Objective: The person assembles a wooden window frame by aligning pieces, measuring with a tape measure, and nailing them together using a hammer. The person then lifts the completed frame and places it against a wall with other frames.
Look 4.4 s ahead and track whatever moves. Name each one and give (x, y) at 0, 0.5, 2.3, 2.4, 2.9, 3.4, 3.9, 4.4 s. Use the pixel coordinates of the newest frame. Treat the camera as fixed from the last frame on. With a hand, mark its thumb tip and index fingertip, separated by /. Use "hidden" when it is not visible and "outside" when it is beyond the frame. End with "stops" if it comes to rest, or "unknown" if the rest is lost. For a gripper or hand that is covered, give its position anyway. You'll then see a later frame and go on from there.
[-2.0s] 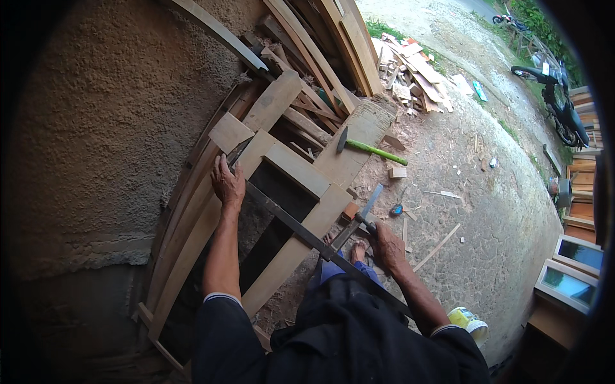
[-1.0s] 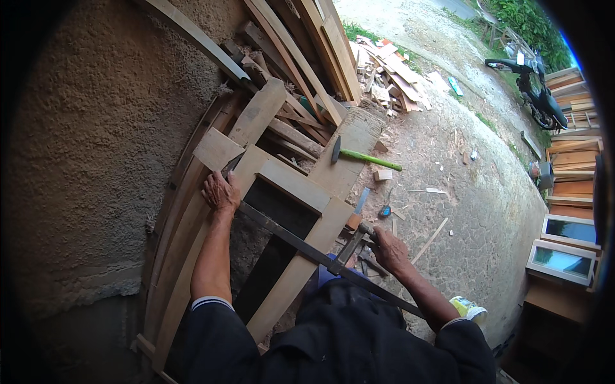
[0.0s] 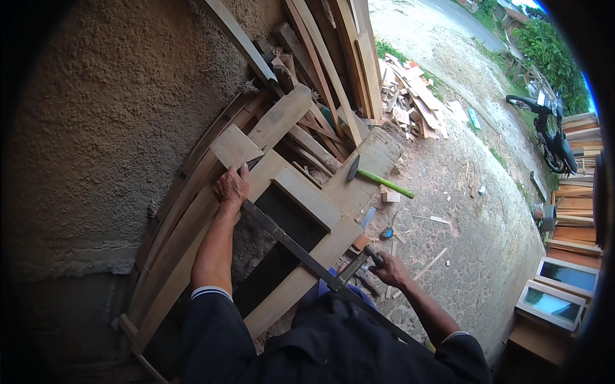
right hand: (372, 268)/(375, 260) (372, 274)/(374, 270) (372, 272)/(375, 265) (372, 271)/(376, 263) (376, 280)/(381, 280) (373, 269)/(379, 265) (371, 273)/(374, 265) (374, 276)/(375, 275)

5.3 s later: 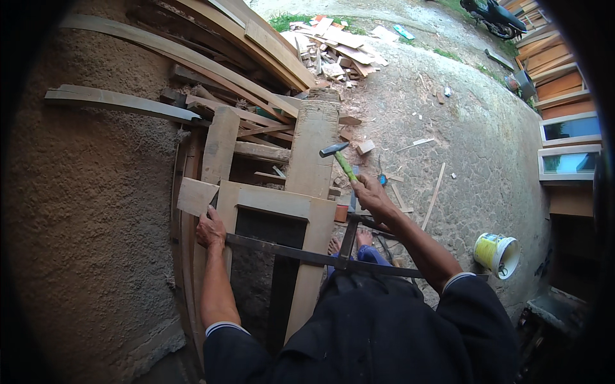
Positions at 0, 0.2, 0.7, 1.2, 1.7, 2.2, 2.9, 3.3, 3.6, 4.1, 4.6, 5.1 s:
green-handled hammer: (345, 166) (361, 211) (370, 206) (357, 213) (238, 156) (214, 175) (236, 153) (331, 142) (327, 150) (328, 157) stops
left hand: (210, 206)/(208, 218) (209, 206)/(205, 217) (209, 206)/(205, 217) (211, 206)/(209, 217) (214, 208)/(217, 215) (215, 207)/(219, 216) (213, 208)/(216, 216) (211, 209)/(212, 216) (209, 210)/(206, 213) (287, 249)/(270, 237) (403, 303)/(404, 298) (338, 252)/(335, 257)
right hand: (350, 181)/(353, 183) (361, 223)/(358, 216) (367, 223)/(374, 205) (358, 229)/(359, 210) (252, 155)/(245, 154) (217, 163)/(209, 170) (250, 159)/(240, 150) (334, 156)/(338, 136) (329, 164)/(335, 140) (381, 292)/(376, 280) (404, 300)/(402, 296) (402, 275)/(400, 274)

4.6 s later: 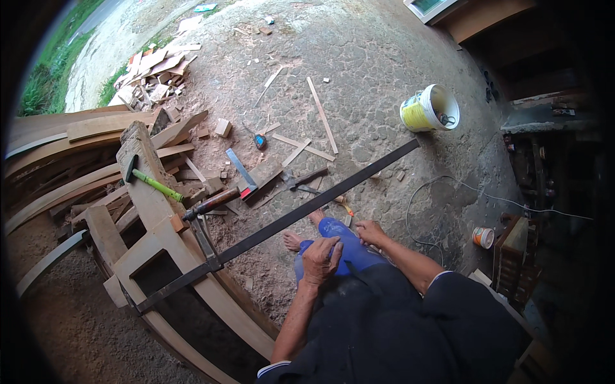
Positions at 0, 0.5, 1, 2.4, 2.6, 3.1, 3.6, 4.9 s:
handful of small nails: hidden hidden hidden hidden (340, 174) (333, 172) hidden (309, 187)
left hand: (335, 245)/(333, 238) (266, 234)/(269, 240) (251, 189)/(251, 192) (254, 192)/(253, 191) (259, 190)/(261, 190) (294, 174)/(308, 171) (288, 177)/(310, 167) (287, 178)/(311, 170)
right hand: (357, 229)/(355, 225) (346, 204)/(345, 203) (346, 185)/(345, 184) (334, 176)/(334, 175) (336, 177)/(338, 176) (331, 176)/(330, 179) (315, 181)/(316, 183) (314, 182)/(315, 186)

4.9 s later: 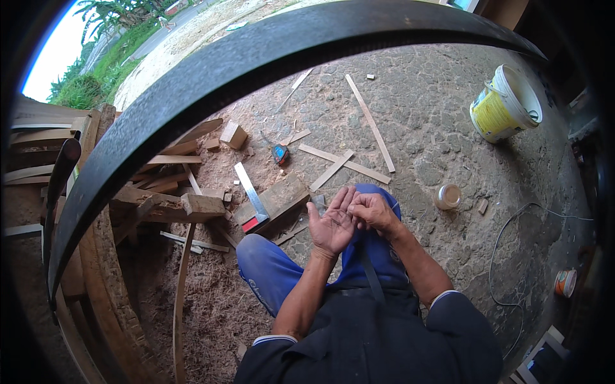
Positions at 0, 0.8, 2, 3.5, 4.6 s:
handful of small nails: (342, 217) (332, 218) (297, 256) (322, 289) hidden
single small nail: hidden hidden hidden (342, 258) (73, 239)
left hand: (306, 201)/(347, 187) (300, 202)/(340, 184) (292, 238)/(302, 241) (322, 263)/(339, 261) (68, 236)/(77, 237)
right hand: (350, 207)/(353, 215) (347, 226)/(341, 220) (405, 203)/(405, 195) (356, 255)/(354, 242) (101, 179)/(106, 159)

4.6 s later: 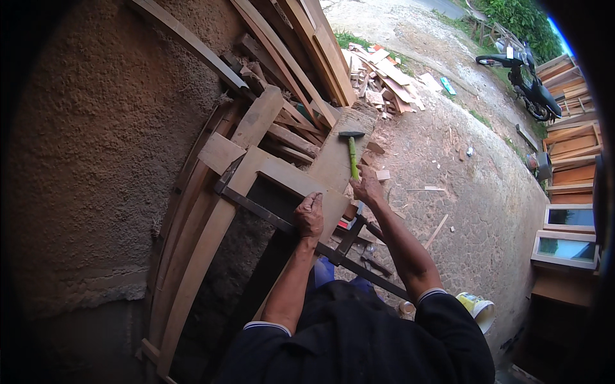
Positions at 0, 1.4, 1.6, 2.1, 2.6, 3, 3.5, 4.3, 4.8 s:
green-handled hammer: (353, 156) (344, 198) (343, 199) (347, 197) (343, 200) (341, 199) (344, 202) (344, 208) (344, 176)
left hand: (320, 195)/(318, 194) (326, 198)/(323, 196) (326, 197)/(324, 196) (312, 160)/(311, 157) (313, 161)/(312, 160) (313, 161)/(312, 159) (313, 161)/(312, 160) (314, 163)/(312, 164) (323, 189)/(323, 178)
right hand: (351, 180)/(358, 167) (366, 226)/(353, 199) (367, 226)/(353, 201) (366, 229)/(355, 201) (365, 232)/(353, 201) (363, 231)/(354, 200) (364, 230)/(356, 201) (364, 237)/(352, 210) (339, 208)/(338, 198)

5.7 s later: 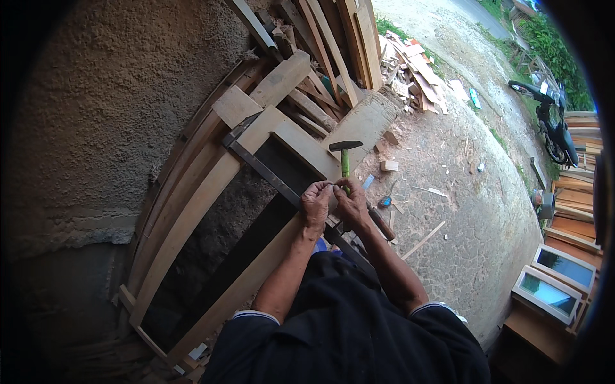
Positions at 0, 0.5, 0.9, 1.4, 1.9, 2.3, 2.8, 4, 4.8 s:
green-handled hammer: (345, 165) (370, 173) (358, 180) (346, 186) (345, 184) (345, 182) (344, 190) (360, 171) (343, 161)
left hand: (328, 183)/(329, 182) (325, 178)/(323, 176) (325, 179)/(325, 176) (325, 178)/(324, 177) (318, 138)/(314, 137) (320, 138)/(315, 141) (320, 137)/(316, 140) (316, 137)/(318, 137) (318, 175)/(327, 166)
right hand: (336, 187)/(337, 184) (361, 200)/(364, 182) (367, 209)/(367, 185) (364, 216)/(354, 189) (365, 215)/(354, 187) (366, 215)/(355, 187) (364, 219)/(352, 193) (363, 206)/(359, 181) (334, 193)/(335, 190)

